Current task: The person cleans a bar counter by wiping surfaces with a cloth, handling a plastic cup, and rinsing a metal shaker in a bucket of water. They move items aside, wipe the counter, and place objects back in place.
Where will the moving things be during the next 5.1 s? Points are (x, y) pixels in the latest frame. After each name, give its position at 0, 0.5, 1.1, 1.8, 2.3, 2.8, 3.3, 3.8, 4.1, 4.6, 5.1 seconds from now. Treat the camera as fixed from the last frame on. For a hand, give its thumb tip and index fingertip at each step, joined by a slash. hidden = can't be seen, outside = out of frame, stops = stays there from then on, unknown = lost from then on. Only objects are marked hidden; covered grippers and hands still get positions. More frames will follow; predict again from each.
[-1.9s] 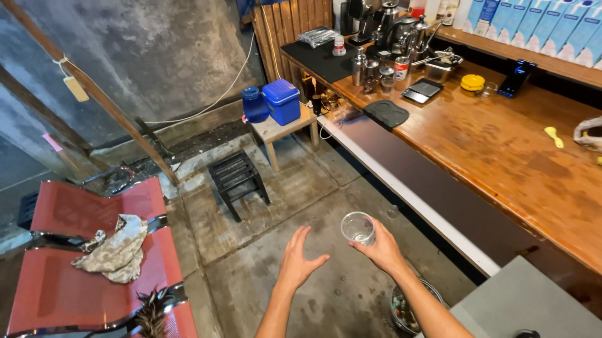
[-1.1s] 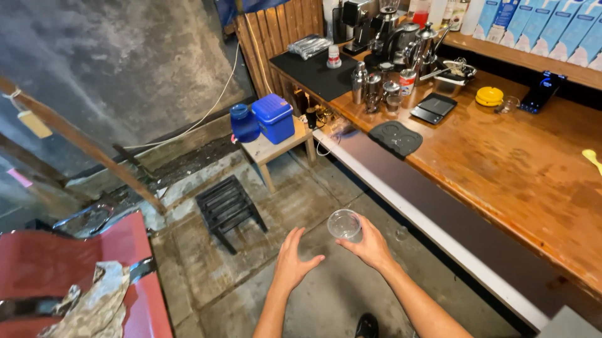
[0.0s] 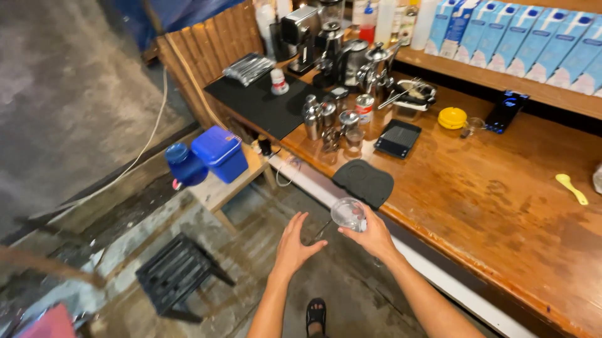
clear plastic cup: (349, 215) (366, 178) (431, 187) (566, 244) outside outside outside outside outside outside outside
left hand: (325, 244)/(305, 212) (338, 197)/(328, 168) (390, 193)/(393, 164) (501, 232)/(514, 199) (560, 271)/(593, 247) (598, 287)/outside outside outside outside outside outside
right hand: (341, 231)/(356, 203) (354, 189)/(377, 169) (414, 189)/(445, 179) (540, 239)/(590, 242) outside outside outside outside outside outside outside

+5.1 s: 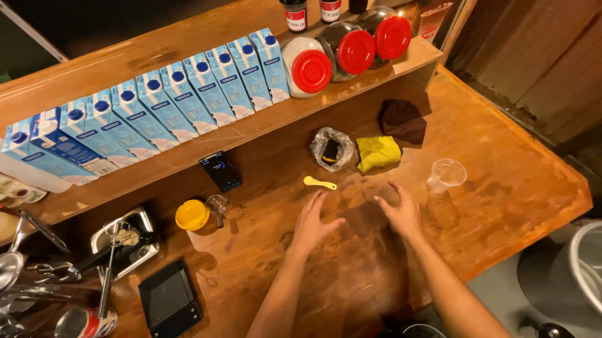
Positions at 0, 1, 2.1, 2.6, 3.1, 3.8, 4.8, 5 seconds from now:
small plastic bag of dark coffee grounds: (331, 149) (331, 149) (328, 133) (331, 126) (335, 127) (302, 192) (280, 249) (279, 244)
left hand: (344, 221)/(325, 190) (326, 161)/(311, 147) (308, 125)/(307, 127) (309, 114)/(308, 115) (319, 112)/(318, 111) (287, 179)/(287, 177) (274, 254)/(272, 245) (280, 259)/(267, 238)
right hand: (377, 198)/(392, 181) (348, 153)/(358, 135) (346, 121)/(348, 119) (352, 106)/(352, 108) (349, 105)/(349, 103) (312, 167)/(309, 164) (277, 272)/(276, 228) (282, 254)/(274, 245)

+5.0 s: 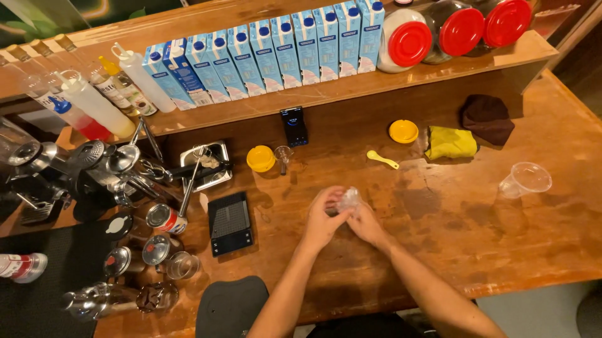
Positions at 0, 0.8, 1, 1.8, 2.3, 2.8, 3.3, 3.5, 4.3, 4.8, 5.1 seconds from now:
small plastic bag of dark coffee grounds: (347, 202) (352, 205) (357, 195) (344, 213) (344, 207) (345, 217) (341, 216) (349, 222) (341, 230) (355, 234) (342, 228)
left hand: (351, 211)/(343, 190) (347, 215)/(345, 189) (349, 221)/(370, 205) (346, 206)/(348, 212) (340, 210)/(339, 195) (334, 198)/(335, 211) (332, 195)/(332, 204) (332, 198)/(332, 201) (340, 211)/(340, 207) (346, 217)/(346, 210) (342, 211)/(340, 207)
right hand: (344, 215)/(338, 205) (350, 210)/(339, 205) (352, 208)/(345, 206) (350, 208)/(349, 203) (346, 204)/(345, 203) (350, 208)/(352, 209) (354, 217)/(343, 208) (352, 210)/(345, 203) (348, 217)/(351, 217) (351, 216)/(357, 216) (346, 208)/(350, 214)

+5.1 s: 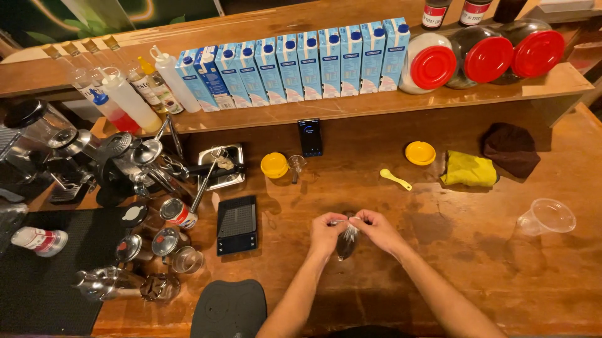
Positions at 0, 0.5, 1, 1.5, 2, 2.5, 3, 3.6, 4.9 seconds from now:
small plastic bag of dark coffee grounds: (346, 239) (350, 228) (347, 239) (351, 243) (351, 244) (354, 246) (354, 246) (358, 238) (366, 215)
left hand: (348, 223)/(346, 218) (348, 225)/(346, 216) (346, 227)/(346, 221) (353, 227)/(350, 219) (346, 227)/(342, 223) (352, 228)/(348, 225) (355, 232)/(347, 228) (359, 229)/(358, 223) (359, 223)/(360, 219)
right hand: (351, 220)/(355, 226) (355, 215)/(352, 219) (357, 225)/(352, 221) (361, 226)/(356, 223) (363, 225)/(360, 222) (359, 233)/(353, 226) (357, 225)/(355, 224) (364, 211)/(369, 218) (367, 198)/(362, 206)

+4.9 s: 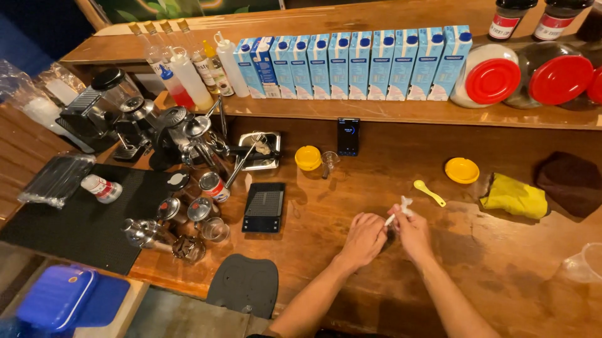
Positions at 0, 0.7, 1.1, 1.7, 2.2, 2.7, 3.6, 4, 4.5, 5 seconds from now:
small plastic bag of dark coffee grounds: (392, 225) (376, 234) (363, 234) (318, 244) (267, 272) (213, 297) (144, 279) (113, 274) (81, 261) (67, 229)
left hand: (383, 231)/(385, 227) (374, 234)/(371, 228) (348, 245)/(342, 225) (290, 269)/(282, 254) (214, 307)/(209, 293) (160, 330)/(152, 317) (80, 308)/(71, 302) (35, 311)/(25, 304) (5, 300)/outside (1, 262)/outside
right hand: (396, 208)/(389, 216) (382, 218)/(377, 214) (359, 237)/(364, 218) (316, 239)/(318, 234) (234, 276)/(241, 269) (165, 308)/(174, 299) (89, 284)/(92, 279) (56, 281)/(56, 277) (16, 265)/(14, 262) (12, 225)/(16, 223)

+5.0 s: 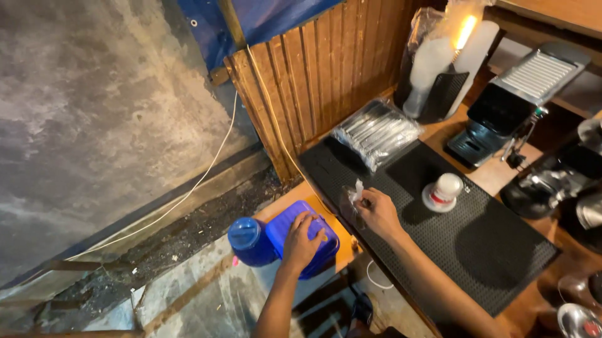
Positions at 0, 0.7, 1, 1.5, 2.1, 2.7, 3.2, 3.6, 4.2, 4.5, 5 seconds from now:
small plastic bag of dark coffee grounds: (351, 206) (326, 153) (322, 154) (322, 157) (322, 157) hidden hidden hidden hidden hidden hidden
left hand: (323, 231)/(316, 217) (305, 166)/(298, 154) (306, 158)/(302, 147) (341, 162)/(342, 149) (426, 253)/(436, 236) outside outside outside outside unknown
right hand: (358, 204)/(360, 202) (332, 141)/(329, 136) (329, 144)/(329, 134) (358, 156)/(367, 151) (444, 267)/(460, 265) outside outside outside unknown

